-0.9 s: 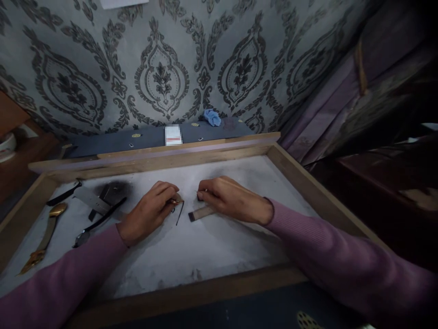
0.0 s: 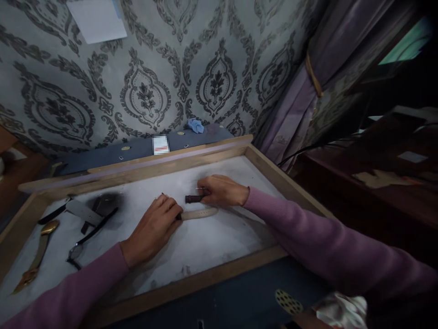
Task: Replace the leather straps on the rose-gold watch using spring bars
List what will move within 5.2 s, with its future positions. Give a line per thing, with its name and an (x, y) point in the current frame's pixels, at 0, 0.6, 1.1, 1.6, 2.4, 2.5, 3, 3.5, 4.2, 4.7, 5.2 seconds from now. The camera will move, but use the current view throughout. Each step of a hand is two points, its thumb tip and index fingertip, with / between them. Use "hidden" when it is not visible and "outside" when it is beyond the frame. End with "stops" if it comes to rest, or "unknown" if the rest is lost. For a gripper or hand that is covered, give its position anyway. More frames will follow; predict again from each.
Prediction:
long tapered leather strap with beige lining: (198, 214) (198, 214) (198, 214) (198, 214) (198, 214) (198, 214) (198, 214) (185, 219) (184, 213) (183, 213) (184, 206)
short dark brown leather strap with buckle: (196, 198) (197, 197) (199, 195) (203, 196) (200, 195) (201, 194) (210, 198) (193, 189) stops
left hand: (183, 218)/(183, 219) (179, 215)/(181, 219) (176, 216)/(180, 221) (176, 216)/(180, 221) (175, 216)/(178, 222) (175, 216)/(178, 221) (175, 216)/(178, 221) (166, 204)/(172, 210) (172, 215)/(166, 222) (175, 218)/(165, 225) (173, 220)/(168, 224)
right hand: (204, 201)/(203, 198) (203, 197)/(206, 199) (204, 194)/(206, 198) (205, 191)/(207, 193) (201, 195)/(204, 195) (202, 193)/(206, 194) (197, 191)/(201, 188) (193, 220)/(200, 224) (188, 217)/(199, 220) (187, 217)/(198, 221) (187, 210)/(200, 213)

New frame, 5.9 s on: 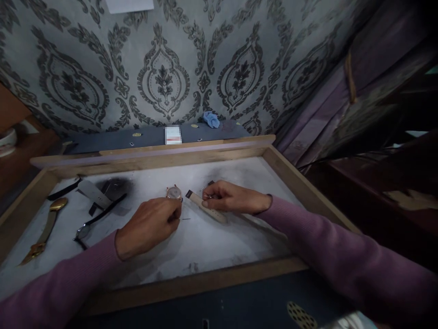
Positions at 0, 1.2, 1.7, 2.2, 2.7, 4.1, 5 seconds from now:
rose-gold watch case: (174, 193) (176, 194) (191, 200) stops
long tapered leather strap with beige lining: (205, 207) (157, 187) (165, 196) (154, 197) (154, 197) (154, 197) (174, 192)
short dark brown leather strap with buckle: (211, 184) (211, 184) (211, 184) (223, 192) (222, 189) (223, 189) (216, 184)
left hand: (171, 218)/(173, 222) (160, 186)/(162, 189) (163, 186)/(165, 188) (181, 217)/(188, 221) (164, 211)/(185, 209) (194, 208)/(188, 201) (182, 195)/(184, 187)
right hand: (201, 206)/(214, 209) (174, 202)/(178, 190) (199, 184)/(203, 176) (218, 190)/(220, 183) (221, 177)/(220, 174) (215, 179)/(220, 177) (214, 184)/(213, 181)

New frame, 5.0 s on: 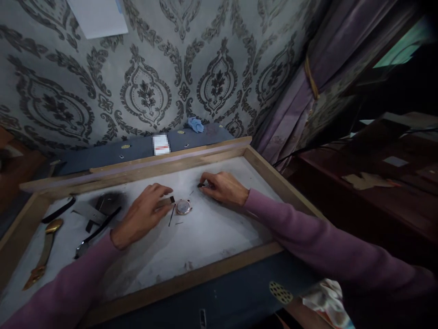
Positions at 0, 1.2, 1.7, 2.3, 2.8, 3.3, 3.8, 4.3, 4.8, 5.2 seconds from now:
short dark brown leather strap with buckle: (204, 187) (203, 187) (203, 185) (208, 190) (207, 188) (203, 197) (202, 199) (201, 191) (206, 184) (206, 185)
left hand: (172, 202)/(174, 195) (163, 204)/(162, 208) (164, 204)/(161, 210) (158, 199)/(160, 203) (173, 194)/(176, 192) (191, 190)/(190, 194) (194, 190)/(189, 195) (184, 184)/(183, 188) (182, 188)/(185, 190) (188, 192)/(191, 195)
right hand: (202, 188)/(201, 185) (187, 213)/(187, 204) (199, 185)/(200, 187) (209, 193)/(211, 190) (205, 187)/(209, 189) (198, 193)/(204, 195) (191, 192)/(194, 195) (193, 186)/(196, 190) (197, 180)/(201, 184) (199, 181)/(203, 185)

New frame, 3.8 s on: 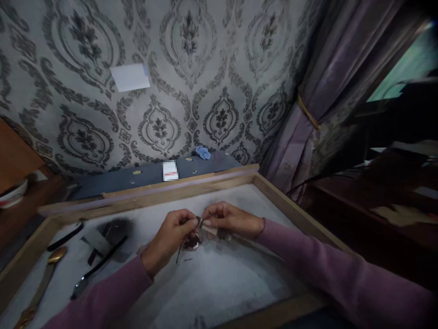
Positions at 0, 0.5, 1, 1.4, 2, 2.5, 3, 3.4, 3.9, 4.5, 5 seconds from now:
short dark brown leather strap with buckle: (211, 229) (210, 220) (214, 212) stops
left hand: (203, 219)/(197, 225) (192, 211)/(191, 216) (190, 216)/(192, 218) (195, 221)/(199, 224) (197, 222)/(198, 224) (198, 217)/(199, 223) (201, 212)/(199, 216) (199, 212)/(198, 215) (201, 214)/(199, 215) (205, 214)/(201, 213) (205, 215)/(203, 209)
right hand: (200, 221)/(203, 225) (201, 215)/(204, 219) (205, 208)/(209, 212) (207, 209)/(212, 213) (210, 210)/(216, 215) (209, 209)/(213, 214) stops

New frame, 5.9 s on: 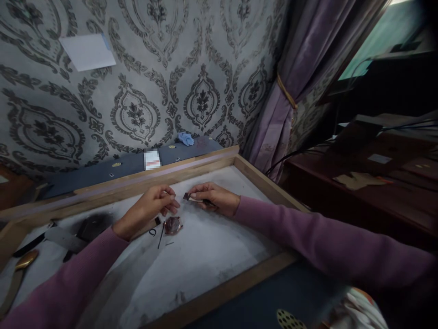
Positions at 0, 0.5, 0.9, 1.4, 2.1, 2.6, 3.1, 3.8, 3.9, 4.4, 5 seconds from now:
rose-gold watch case: (172, 225) (171, 226) (171, 224) (168, 217) (162, 206) (161, 212) (160, 212) (161, 211) (161, 211) (160, 210) (157, 209)
short dark brown leather strap with buckle: (196, 200) (195, 208) (195, 212) (194, 212) (193, 206) (191, 208) (191, 210) (189, 209) (188, 209) stops
left hand: (179, 199)/(175, 197) (174, 233)/(171, 226) (176, 230)/(173, 229) (170, 226)/(174, 219) (171, 208)/(159, 207) (176, 214)/(172, 211) stops
right hand: (189, 197)/(187, 199) (188, 206)/(186, 208) (186, 210)/(188, 213) (186, 210)/(188, 213) (185, 204)/(187, 207) (184, 205)/(185, 209) (184, 207)/(183, 210) (182, 207)/(181, 211) stops

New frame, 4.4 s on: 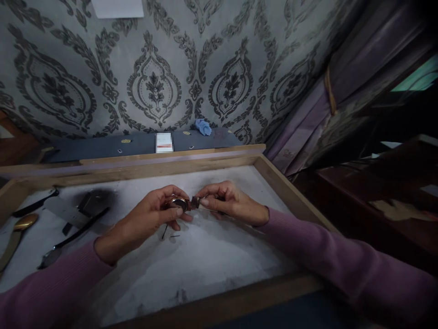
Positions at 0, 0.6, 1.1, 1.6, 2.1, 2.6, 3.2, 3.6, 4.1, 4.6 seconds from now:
rose-gold watch case: (179, 204) (179, 201) (176, 200) (173, 199) (175, 200) (175, 199) (173, 205) stops

